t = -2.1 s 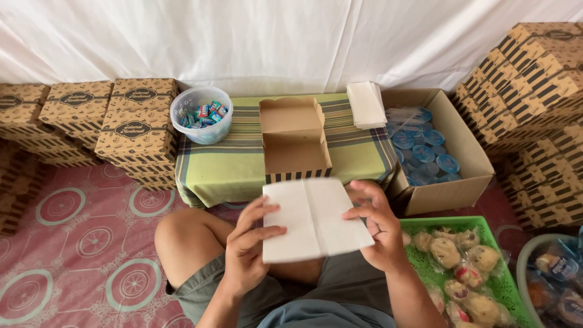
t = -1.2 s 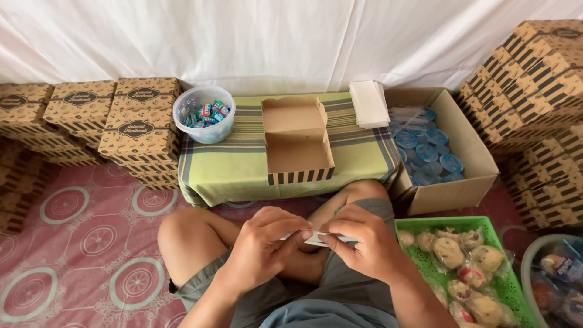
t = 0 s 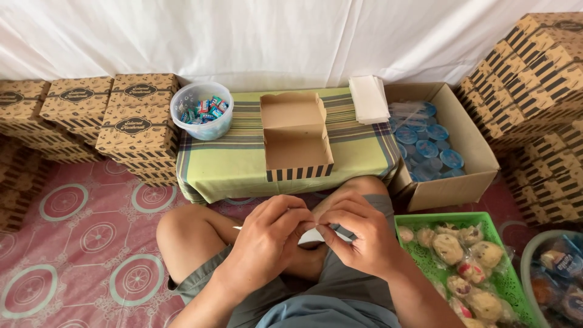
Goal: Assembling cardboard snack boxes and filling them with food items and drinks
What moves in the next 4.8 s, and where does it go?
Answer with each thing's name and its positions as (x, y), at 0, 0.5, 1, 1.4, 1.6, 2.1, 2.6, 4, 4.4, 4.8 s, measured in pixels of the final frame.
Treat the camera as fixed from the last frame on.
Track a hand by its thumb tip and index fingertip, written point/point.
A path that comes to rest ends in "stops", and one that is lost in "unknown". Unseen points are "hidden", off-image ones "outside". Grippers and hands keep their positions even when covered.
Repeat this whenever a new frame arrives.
white paper napkin: (312, 236) (301, 225) (297, 218) (318, 223) (305, 214) (315, 210) (322, 249) (337, 235) (343, 230) (325, 228)
left hand: (307, 227)/(311, 218) (290, 217)/(294, 210) (283, 210)/(286, 203) (304, 221)/(306, 210) (276, 208)/(272, 173) (280, 205)/(284, 202) (308, 238)/(306, 226) (301, 233)/(299, 228) (270, 230)/(269, 225) (320, 245)/(320, 235)
right hand: (318, 231)/(318, 225) (326, 232)/(327, 228) (335, 231)/(335, 229) (322, 244)/(320, 206) (321, 223)/(318, 212) (347, 211)/(347, 192) (320, 223)/(321, 220) (347, 221)/(346, 217) (378, 211)/(380, 204) (327, 223)/(326, 212)

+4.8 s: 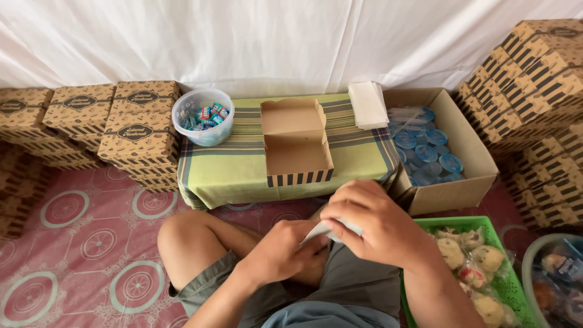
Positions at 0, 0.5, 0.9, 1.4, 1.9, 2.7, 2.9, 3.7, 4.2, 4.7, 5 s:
white paper napkin: (326, 229) (306, 222) (298, 218) (286, 214) (286, 186) (293, 156) (291, 156) (302, 165) (291, 166) stops
left hand: (321, 246)/(321, 236) (294, 221)/(302, 225) (287, 218)/(298, 223) (273, 215)/(283, 209) (273, 194)/(279, 189) (302, 190)/(289, 160) (310, 195)/(288, 169) (295, 166)/(286, 164) (271, 148)/(279, 134) (267, 152)/(280, 133) (267, 152)/(280, 134)
right hand: (329, 224)/(327, 213) (358, 201)/(337, 198) (326, 217)/(317, 205) (326, 203)/(324, 181) (314, 176)/(313, 176) (298, 140)/(295, 139) (292, 138)/(295, 139) (294, 146)/(294, 140) (297, 137)/(295, 133) (307, 136)/(298, 130) (309, 135)/(299, 129)

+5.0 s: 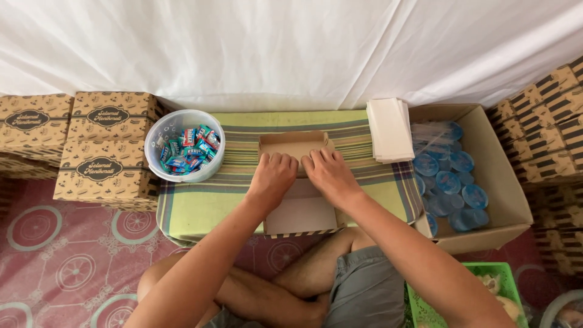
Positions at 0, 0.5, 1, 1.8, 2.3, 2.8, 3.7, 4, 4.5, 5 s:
white paper napkin: (301, 207) (300, 206) (303, 205) (313, 214) (316, 214) (314, 211) (312, 210) (309, 209) (301, 207) (301, 207)
left hand: (272, 181)/(287, 162) (271, 182)/(286, 161) (272, 183)/(287, 161) (307, 227)/(314, 207) (300, 222)/(308, 202) (298, 222)/(302, 204) (295, 211)/(295, 197) (291, 211)/(289, 202) (278, 182)/(296, 144) (279, 171)/(288, 153)
right hand: (323, 169)/(311, 163) (324, 168)/(310, 162) (322, 166)/(312, 164) (319, 166)/(312, 167) (316, 162)/(313, 166) (321, 168)/(311, 166) (321, 163)/(314, 166) (324, 166)/(312, 163) (331, 166)/(307, 150) (333, 167)/(310, 153)

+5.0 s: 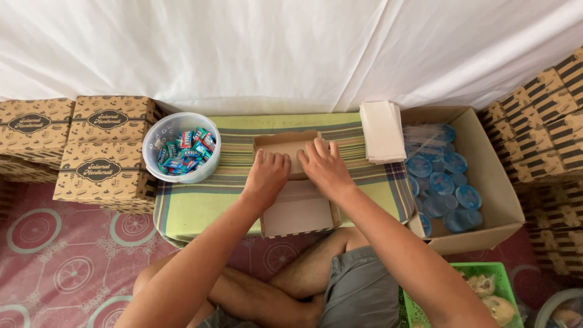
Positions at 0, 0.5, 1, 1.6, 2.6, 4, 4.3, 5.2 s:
white paper napkin: (296, 209) (296, 209) (298, 215) (314, 217) (303, 204) stops
left hand: (274, 172)/(283, 155) (272, 173)/(281, 153) (295, 211)/(301, 190) (303, 235)/(313, 205) (317, 263)/(316, 227) (277, 259)/(258, 240) (279, 259)/(262, 239) (283, 259)/(270, 236)
right hand: (327, 168)/(305, 154) (315, 162)/(303, 157) (307, 232)/(312, 203) (331, 277)/(340, 257) (341, 272)/(356, 251) (448, 217)/(447, 202) (436, 224)/(443, 211) (426, 255)/(397, 232)

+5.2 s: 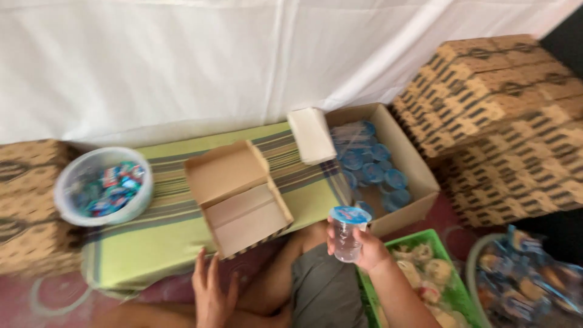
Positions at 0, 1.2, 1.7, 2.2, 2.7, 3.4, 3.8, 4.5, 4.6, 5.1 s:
sealed water cup with blue lid: (348, 233) (224, 232) (219, 232) (218, 231) (228, 225) (222, 231) (226, 228) stops
left hand: (236, 276)/(217, 256) (238, 256)/(206, 237) (236, 254)/(204, 237) (232, 255)/(205, 237) (237, 252)/(207, 236) (236, 254)/(206, 237) (223, 261)/(202, 240) (227, 252)/(205, 244) (215, 243)/(205, 245) (221, 244)/(207, 244)
right hand: (357, 232)/(332, 219) (221, 238)/(227, 210) (221, 244)/(218, 200) (226, 240)/(221, 201) (229, 215)/(229, 208) (223, 226)/(219, 210) (291, 183)/(295, 171) (355, 150)/(357, 143) (346, 149)/(357, 145) (352, 150)/(355, 150)

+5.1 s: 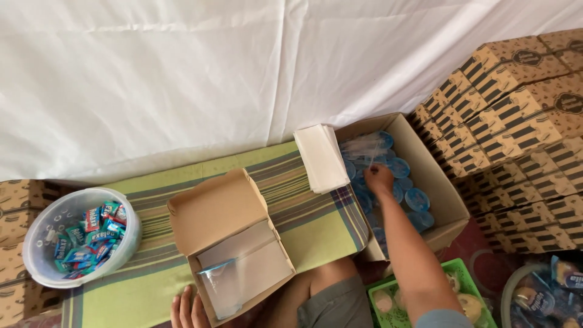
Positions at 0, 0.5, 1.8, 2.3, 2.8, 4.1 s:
clear wrapped straw: (373, 159) (332, 227) outside (226, 255) (216, 253) hidden
left hand: (216, 295)/(200, 296) outside/(185, 320) outside (212, 317)/(187, 290) (216, 317)/(192, 288) (219, 327)/(197, 294)
right hand: (366, 171)/(370, 169) (353, 252)/(343, 238) outside/(294, 325) (249, 250)/(242, 243) (242, 246)/(236, 246) (246, 237)/(251, 241)

